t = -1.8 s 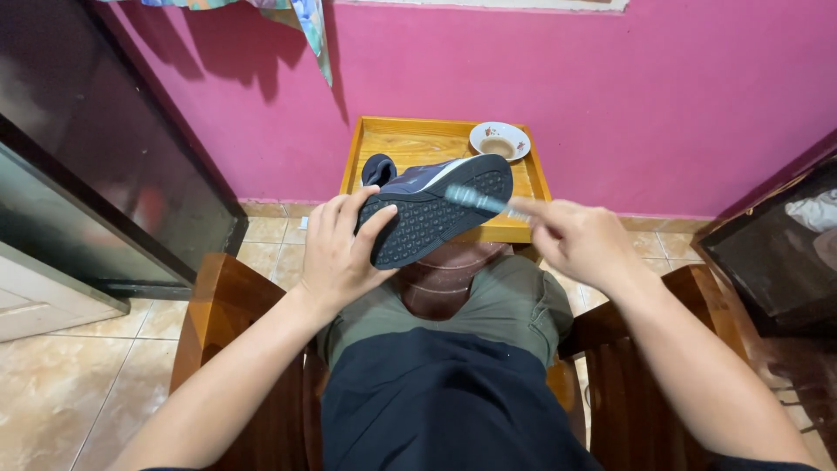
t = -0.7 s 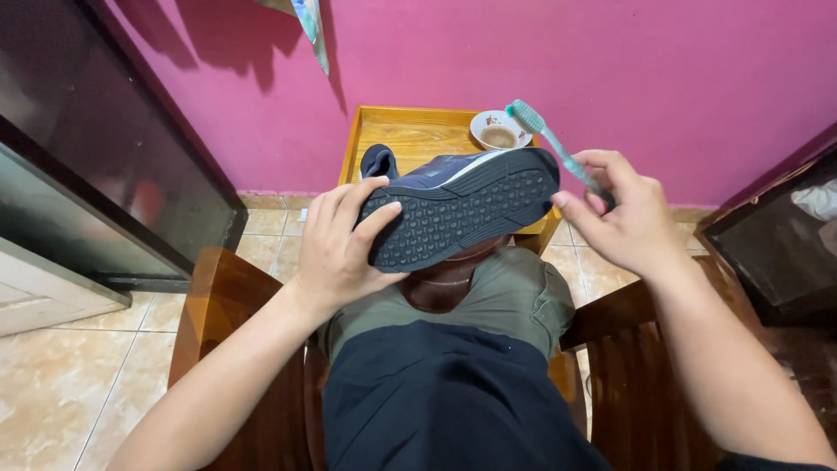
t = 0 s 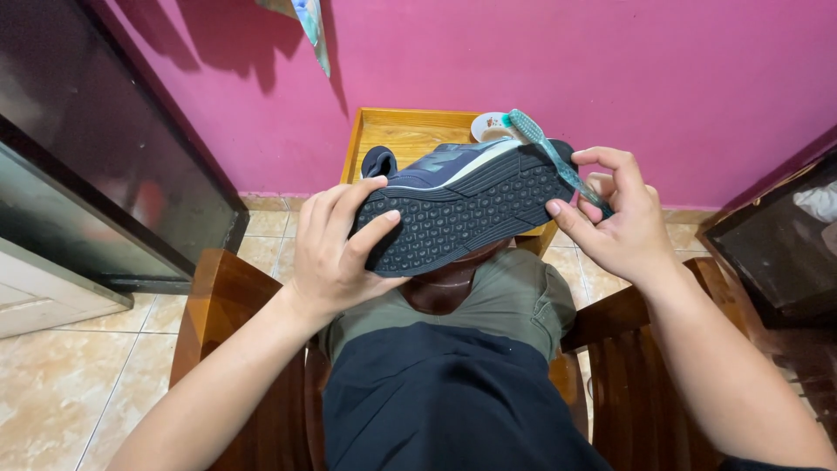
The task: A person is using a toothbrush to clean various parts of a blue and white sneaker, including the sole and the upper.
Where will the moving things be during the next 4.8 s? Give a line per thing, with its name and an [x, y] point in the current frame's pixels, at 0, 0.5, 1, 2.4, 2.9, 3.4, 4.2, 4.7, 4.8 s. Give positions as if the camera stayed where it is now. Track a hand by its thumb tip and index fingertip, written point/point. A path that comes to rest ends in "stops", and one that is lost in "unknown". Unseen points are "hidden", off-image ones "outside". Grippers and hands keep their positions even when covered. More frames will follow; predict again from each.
blue and white sneaker: [464, 204] [465, 203] [447, 190] [440, 175] [441, 192] [466, 226] [425, 193] [434, 197] [433, 196]
teal toothbrush: [556, 158] [561, 159] [506, 209] [478, 198] [491, 210] [542, 194] [535, 191] [508, 230] [521, 198]
left hand: [424, 252]/[401, 210] [422, 248]/[405, 215] [419, 238]/[387, 196] [401, 220]/[395, 177] [403, 232]/[399, 189] [406, 255]/[414, 211] [384, 250]/[422, 163] [402, 258]/[425, 164] [402, 257]/[423, 163]
right hand: [556, 204]/[576, 160] [558, 204]/[582, 159] [546, 224]/[530, 205] [499, 238]/[490, 214] [527, 219]/[509, 194] [536, 250]/[547, 166] [558, 211]/[546, 180] [549, 230]/[526, 217] [555, 220]/[531, 205]

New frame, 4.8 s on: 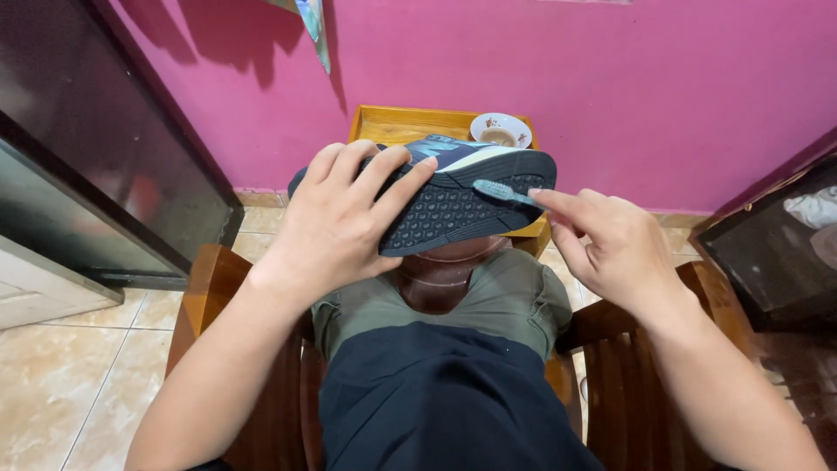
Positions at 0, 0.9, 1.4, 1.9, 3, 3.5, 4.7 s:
teal toothbrush: [522, 199] [516, 205] [504, 216] [505, 209] [522, 195] [509, 206] [527, 185]
right hand: [555, 222]/[531, 206] [554, 221]/[529, 202] [538, 224]/[517, 211] [534, 226]/[513, 210] [547, 221]/[524, 202] [543, 224]/[524, 206] [556, 213]/[540, 189]

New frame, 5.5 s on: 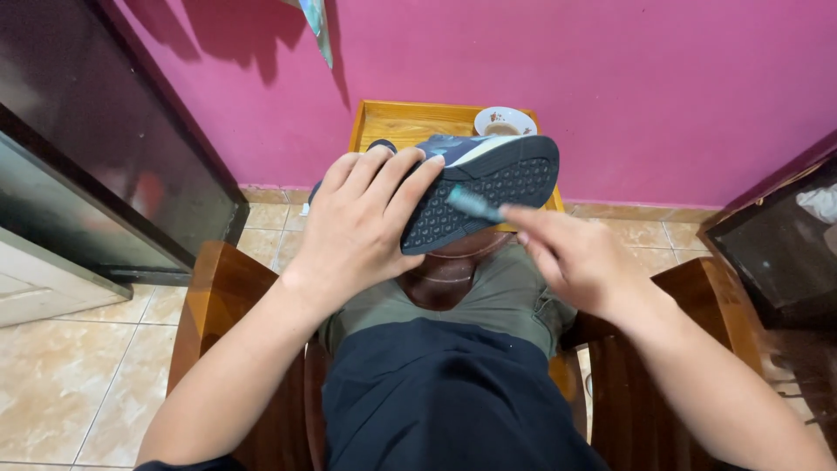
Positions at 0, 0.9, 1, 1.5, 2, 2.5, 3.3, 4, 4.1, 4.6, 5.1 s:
blue and white sneaker: [445, 192] [437, 205] [436, 203] [457, 127] [429, 158] [480, 206] [443, 217] [455, 234] [458, 239] [464, 253] [453, 228]
teal toothbrush: [494, 212] [501, 234] [495, 244] [541, 241] [487, 271] [569, 183] [514, 208] [534, 182] [513, 214] [512, 216] [519, 224]
left hand: [416, 241]/[439, 160] [408, 249]/[448, 206] [413, 240]/[447, 208] [423, 197]/[346, 116] [421, 201]/[379, 157] [458, 228]/[438, 172] [426, 211]/[417, 168] [444, 231]/[431, 190] [448, 238]/[436, 194] [454, 252]/[444, 205] [437, 231]/[427, 188]
right hand: [532, 234]/[511, 213] [513, 265]/[518, 184] [514, 262]/[519, 180] [499, 267]/[545, 171] [474, 270]/[523, 197] [582, 215]/[578, 198] [539, 221]/[531, 213] [551, 210]/[545, 195] [537, 227]/[532, 215] [540, 224]/[534, 215] [545, 220]/[544, 215]

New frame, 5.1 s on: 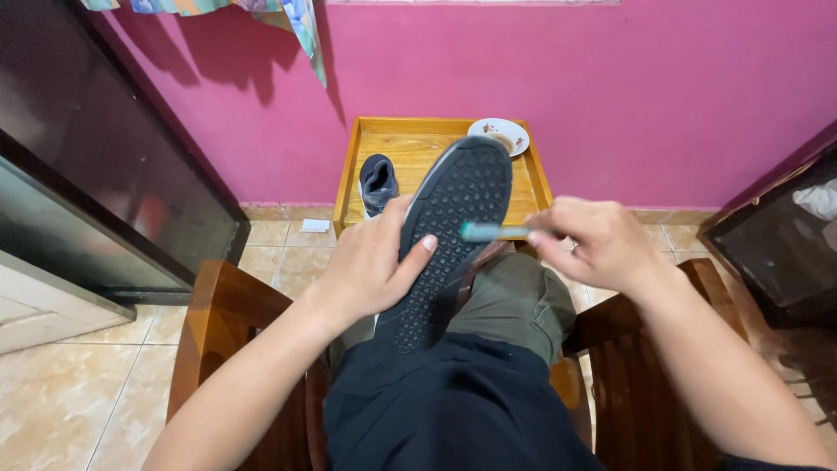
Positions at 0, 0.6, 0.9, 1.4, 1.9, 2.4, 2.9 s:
blue and white sneaker: [445, 239] [419, 206] [432, 217] [450, 230] [457, 234] [456, 233] [448, 237]
teal toothbrush: [510, 233] [470, 265] [498, 223] [512, 214] [508, 226] [529, 176] [511, 203]
left hand: [429, 243]/[418, 202] [400, 209]/[387, 167] [409, 213]/[398, 171] [432, 247]/[421, 199] [438, 252]/[429, 204] [443, 257]/[431, 212] [438, 250]/[423, 204]
right hand: [535, 228]/[533, 223] [492, 264]/[494, 261] [509, 238]/[508, 229] [533, 222]/[530, 212] [530, 231]/[528, 222] [539, 209]/[539, 201] [521, 225]/[522, 217]

